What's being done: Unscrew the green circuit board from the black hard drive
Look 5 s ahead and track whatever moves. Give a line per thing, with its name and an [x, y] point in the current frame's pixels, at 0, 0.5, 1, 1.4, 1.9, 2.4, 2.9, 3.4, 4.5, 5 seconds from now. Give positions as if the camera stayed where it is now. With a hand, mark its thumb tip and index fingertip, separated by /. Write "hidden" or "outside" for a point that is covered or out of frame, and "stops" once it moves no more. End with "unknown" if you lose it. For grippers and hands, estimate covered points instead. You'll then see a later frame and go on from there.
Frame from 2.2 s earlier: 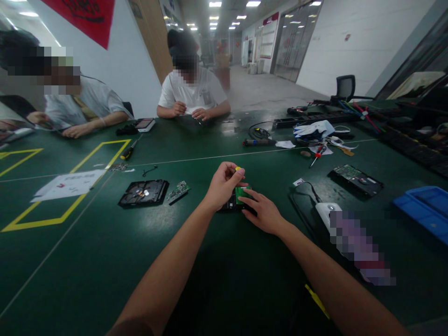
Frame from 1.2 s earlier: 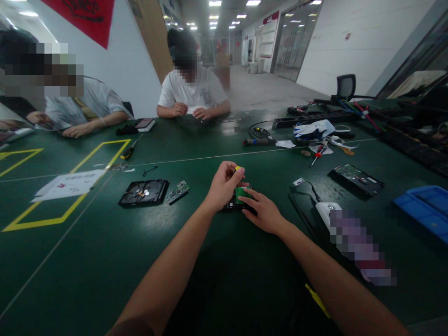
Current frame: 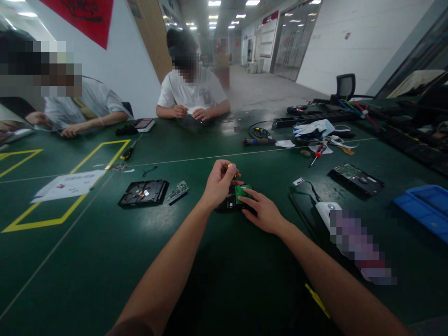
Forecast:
left hand: [235, 165]/[233, 166] [234, 164]/[232, 166] [237, 167]/[237, 167] [237, 168]/[240, 165] [244, 173]/[242, 169] [235, 170]/[243, 162] [240, 172]/[245, 164] [242, 173]/[246, 162] [237, 172]/[245, 164] [236, 171]/[246, 164]

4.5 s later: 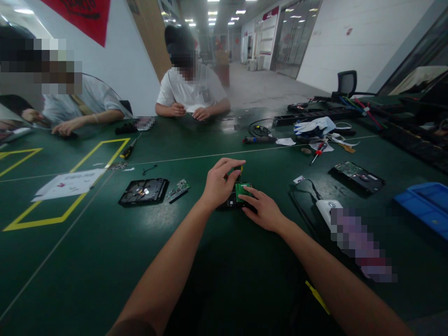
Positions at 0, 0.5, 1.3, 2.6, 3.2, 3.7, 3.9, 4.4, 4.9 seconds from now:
left hand: [238, 170]/[245, 161] [237, 169]/[247, 162] [242, 172]/[247, 164] [236, 172]/[248, 166] [238, 174]/[252, 168] [241, 173]/[246, 164] [237, 172]/[246, 163] [240, 174]/[247, 165] [239, 176]/[253, 170]

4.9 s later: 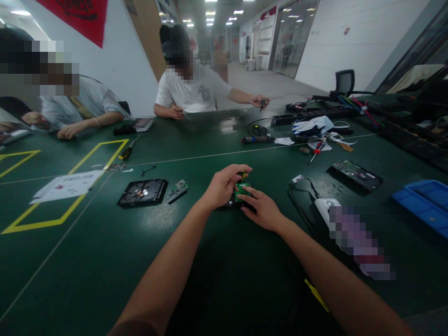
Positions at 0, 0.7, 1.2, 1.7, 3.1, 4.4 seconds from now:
left hand: [238, 176]/[251, 169] [242, 173]/[245, 160] [240, 171]/[243, 161] [241, 170]/[246, 161] [241, 166]/[239, 167] [237, 165]/[241, 163]

